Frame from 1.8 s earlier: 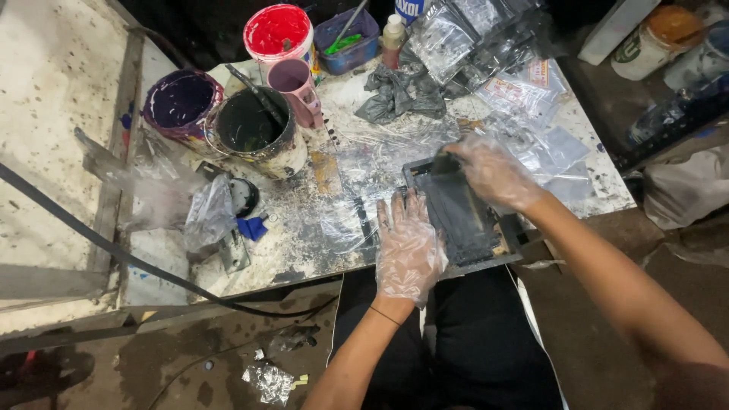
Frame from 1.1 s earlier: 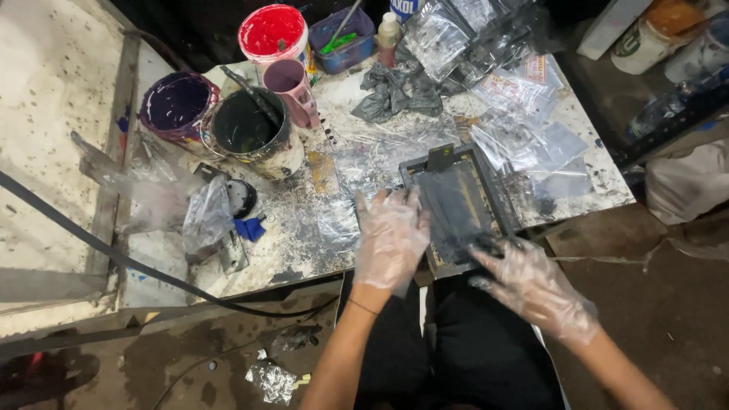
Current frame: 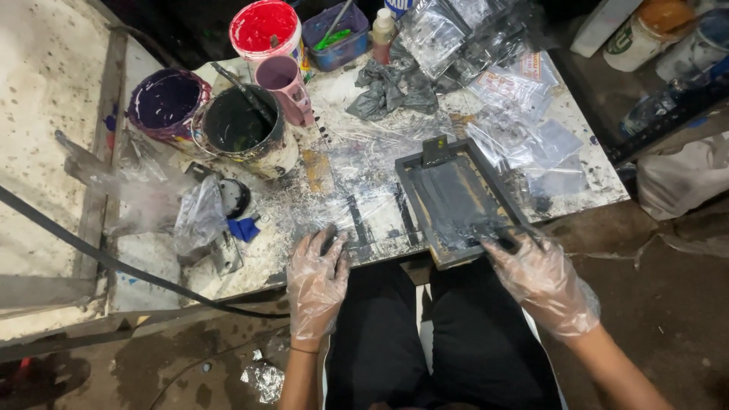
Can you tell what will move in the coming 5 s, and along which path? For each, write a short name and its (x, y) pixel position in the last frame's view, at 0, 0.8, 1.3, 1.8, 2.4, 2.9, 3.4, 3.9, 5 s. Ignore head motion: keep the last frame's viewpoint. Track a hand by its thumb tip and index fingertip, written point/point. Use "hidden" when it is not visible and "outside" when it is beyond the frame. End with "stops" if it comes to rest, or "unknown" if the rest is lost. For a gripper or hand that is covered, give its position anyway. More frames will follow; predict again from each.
screen printing frame: (460, 202) (396, 155) (373, 135) stops
small black squeegee: (435, 149) (342, 166) (324, 148) stops
clear plastic strip with black stripes: (399, 215) (399, 215) (399, 215) (395, 208) (399, 209) (397, 207) (396, 210) (397, 206) (497, 40)
left hand: (343, 257)/(347, 238) (316, 228)/(312, 208) (319, 206)/(312, 198) (318, 215)/(310, 205) (303, 207)/(305, 187) (284, 217)/(300, 192) (314, 220)/(312, 194) (274, 214)/(304, 198) (407, 78)/(401, 61)
right hand: (498, 257)/(482, 244) (465, 133)/(444, 119) (433, 122)/(410, 109) (473, 143)/(457, 120) (479, 150)/(476, 121) (471, 162)/(465, 145) (467, 157)/(450, 160) (501, 147)/(477, 150) outside

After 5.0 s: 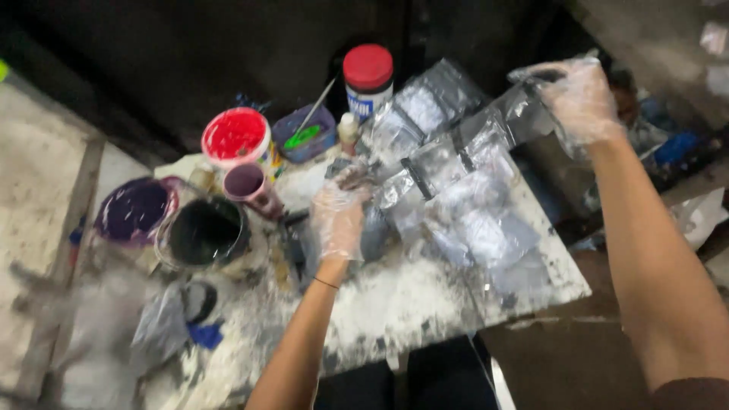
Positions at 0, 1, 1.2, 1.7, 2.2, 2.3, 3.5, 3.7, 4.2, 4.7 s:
clear plastic strip with black stripes: (450, 157) (418, 114) stops
plain clear plastic strip: hidden hidden hidden hidden (487, 250) (485, 250) (476, 219) (472, 228) (417, 287) (402, 313)
left hand: (369, 190)/(363, 174) (370, 162)/(351, 128) (364, 212)/(344, 180) (241, 349)/(238, 330) (272, 338)/(260, 319) (272, 347)/(261, 323) (267, 346)/(260, 332) (342, 335)/(346, 309) (412, 281)/(414, 279) (371, 315)/(376, 304)
right hand: (545, 91)/(523, 76) (555, 117)/(545, 100) (536, 168)/(530, 153) (525, 213)/(489, 196) (593, 303)/(527, 237) (581, 299)/(514, 229) (498, 197)/(488, 195) (491, 207)/(481, 205) (442, 303)/(432, 297) (431, 326)/(425, 315)

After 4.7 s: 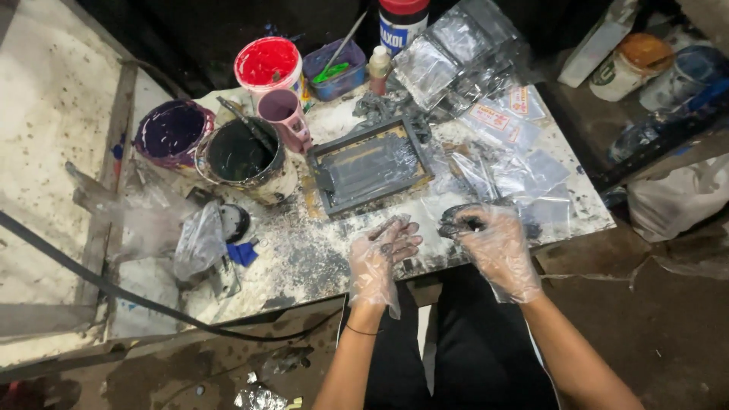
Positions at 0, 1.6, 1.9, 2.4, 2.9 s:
plain clear plastic strip: (431, 230) (423, 249) (428, 232) (388, 234) (385, 241)
left hand: (403, 226)/(406, 221) (407, 286)/(409, 256) (385, 283)/(391, 252) (294, 232)/(315, 248) (271, 250)/(297, 239)
right hand: (459, 241)/(454, 230) (446, 201)/(449, 183) (479, 146)/(483, 147) (459, 212)/(460, 207) (472, 225)/(470, 218)

